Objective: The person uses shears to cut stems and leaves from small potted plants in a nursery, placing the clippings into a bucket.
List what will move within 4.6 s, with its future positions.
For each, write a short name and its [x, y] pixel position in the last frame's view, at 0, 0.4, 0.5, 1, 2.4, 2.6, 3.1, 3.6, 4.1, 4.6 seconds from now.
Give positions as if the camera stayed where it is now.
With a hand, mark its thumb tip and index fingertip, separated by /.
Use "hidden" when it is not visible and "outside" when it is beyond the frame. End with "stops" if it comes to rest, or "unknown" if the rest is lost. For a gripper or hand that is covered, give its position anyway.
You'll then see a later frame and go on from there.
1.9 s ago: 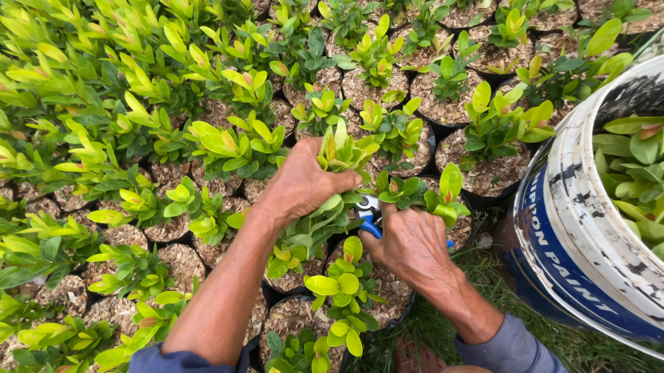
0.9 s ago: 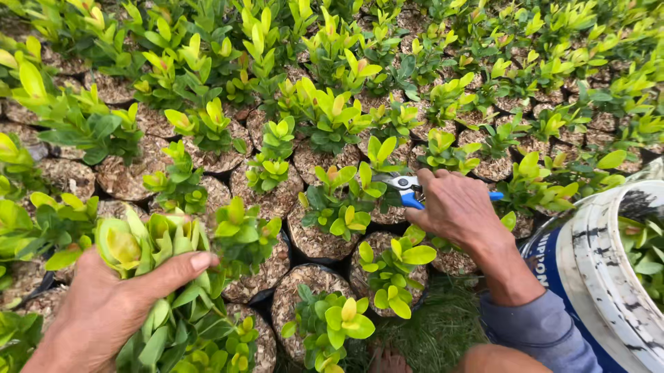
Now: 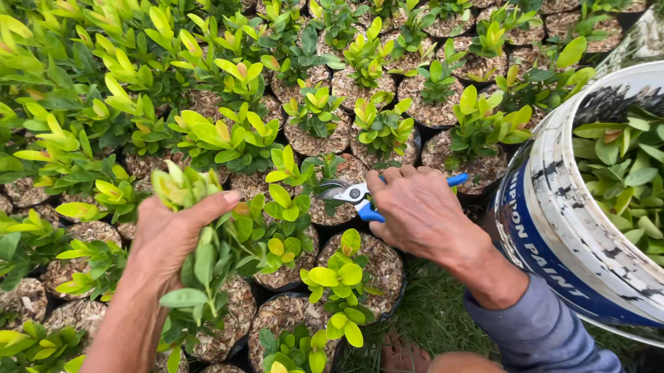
blue-handled pruning shears: [360, 197] [352, 190] [348, 187] [362, 135] [343, 247] [331, 248] [319, 252] [368, 228] [350, 221] [327, 215]
bunch of leafy cuttings: [197, 228] [221, 209] [228, 204] [94, 299] [301, 324] [303, 322] [309, 322] [176, 311] outside outside
left hand: [233, 200]/[218, 203] [258, 185]/[241, 171] [262, 185]/[247, 171] [149, 269]/[128, 266] [265, 329]/[284, 325] [270, 327]/[288, 322] [276, 330]/[294, 322] [205, 303]/[194, 252] [201, 366]/[201, 313] outside/[192, 332]
right hand: [371, 222]/[383, 192] [360, 214]/[366, 170] [355, 212]/[361, 167] [347, 164]/[366, 143] [328, 273]/[332, 236] [326, 262]/[339, 258] [319, 271]/[321, 253] [371, 261]/[373, 209] [356, 259]/[358, 201] [337, 242]/[332, 197]

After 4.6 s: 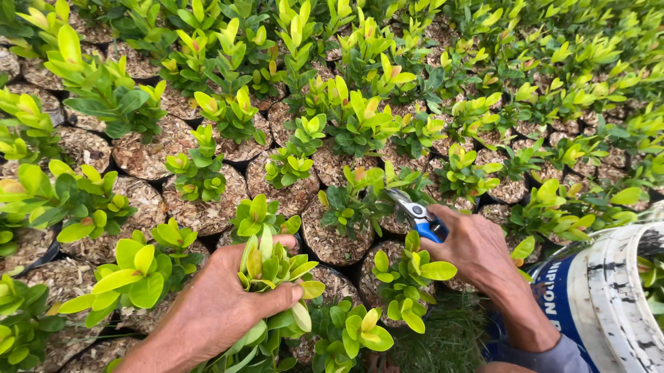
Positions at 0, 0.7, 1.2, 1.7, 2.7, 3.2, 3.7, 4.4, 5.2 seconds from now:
blue-handled pruning shears: [419, 216] [393, 198] [396, 188] [553, 265] [482, 316] [473, 320] [465, 326] [434, 310] [471, 308]
bunch of leafy cuttings: [272, 290] [275, 294] [278, 293] [304, 224] [358, 301] [371, 341] [373, 337] [356, 267] outside
left hand: [299, 287]/[301, 249] [302, 294]/[301, 251] [306, 296]/[305, 256] [381, 217]/[365, 178] [365, 314]/[371, 298] [349, 350]/[370, 328] [344, 349]/[386, 314] [372, 279]/[376, 259] outside
right hand: [421, 240]/[427, 204] [397, 227]/[401, 181] [400, 211]/[404, 178] [521, 269]/[563, 230] [477, 350]/[484, 298] [470, 349]/[476, 303] [467, 357]/[465, 305] [438, 341]/[442, 293] [471, 344]/[470, 281]

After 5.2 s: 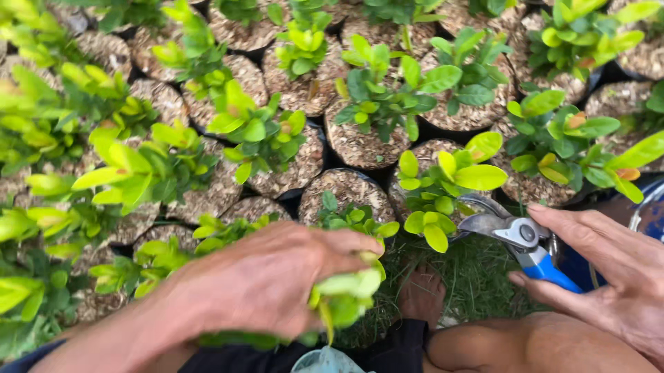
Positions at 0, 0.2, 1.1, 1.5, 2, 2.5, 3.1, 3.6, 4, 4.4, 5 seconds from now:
blue-handled pruning shears: [528, 239] [514, 234] [427, 270] [481, 244] [445, 259] [422, 245] [400, 242] [377, 281] [340, 282] [388, 228] [310, 172]
bunch of leafy cuttings: [337, 295] [252, 235] [246, 229] [150, 233] [135, 231] [168, 230] [180, 221] [127, 223] [72, 230] [8, 210] [200, 166]
left hand: [311, 316]/[345, 299] [275, 250]/[300, 220] [266, 246]/[285, 213] [202, 239]/[210, 189] [174, 231]/[181, 176] [208, 231]/[219, 183] [211, 234]/[229, 187] [159, 223]/[153, 190] [102, 233]/[85, 188] [20, 196]/[3, 134] [204, 195]/[218, 132]
right hand: [517, 281]/[534, 204] [502, 283]/[512, 192] [446, 303]/[423, 244] [501, 286]/[497, 208] [460, 294]/[454, 226] [435, 270]/[447, 237] [420, 283]/[407, 213] [407, 311]/[368, 238] [365, 295]/[329, 251] [415, 279]/[359, 172] [327, 202]/[336, 156]

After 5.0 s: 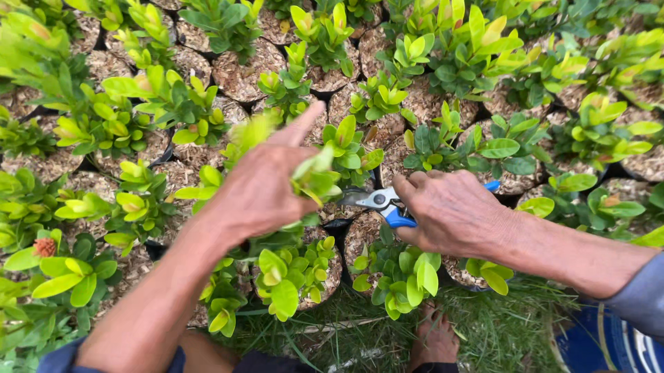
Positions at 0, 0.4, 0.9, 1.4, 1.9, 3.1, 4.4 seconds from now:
blue-handled pruning shears: [384, 202] [390, 188] [363, 175] [364, 179] [370, 225] [302, 260] [313, 198]
bunch of leafy cuttings: [311, 178] [265, 166] [263, 170] [258, 158] [232, 338] [190, 275] [225, 274]
left hand: [311, 204]/[331, 153] [296, 168]/[295, 157] [292, 163]/[286, 147] [289, 139]/[217, 122] [232, 351]/[267, 325] [203, 274]/[214, 262] [172, 305]/[217, 280]
right hand: [395, 231]/[411, 192] [392, 219]/[411, 180] [370, 205]/[388, 165] [374, 207]/[388, 168] [392, 258]/[370, 192] [322, 290]/[314, 238] [333, 184]/[320, 166]

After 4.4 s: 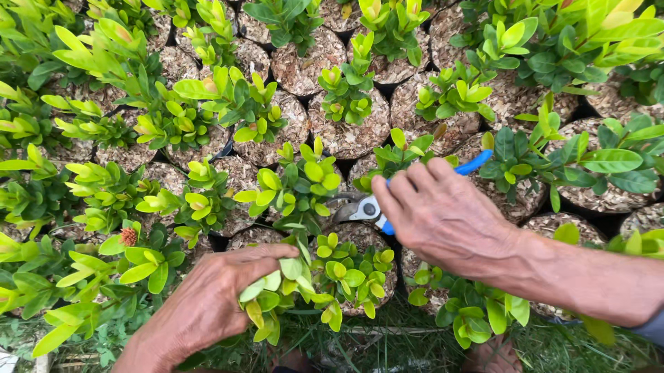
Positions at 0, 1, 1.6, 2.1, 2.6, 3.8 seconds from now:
blue-handled pruning shears: [373, 210] [324, 217] [411, 196] [438, 254] [418, 285] [329, 247]
bunch of leafy cuttings: [280, 280] [266, 280] [106, 210] outside [322, 347] [250, 226]
left hand: [232, 307]/[273, 286] [247, 298]/[287, 260] [129, 209]/[90, 194] [362, 369]/[361, 360] [341, 319]/[335, 326] [209, 238]/[263, 189]
right hand: [397, 196]/[383, 176] [343, 218]/[320, 203] [430, 243]/[414, 163] [471, 282]/[452, 243] [440, 309]/[454, 289] [325, 266]/[330, 239]

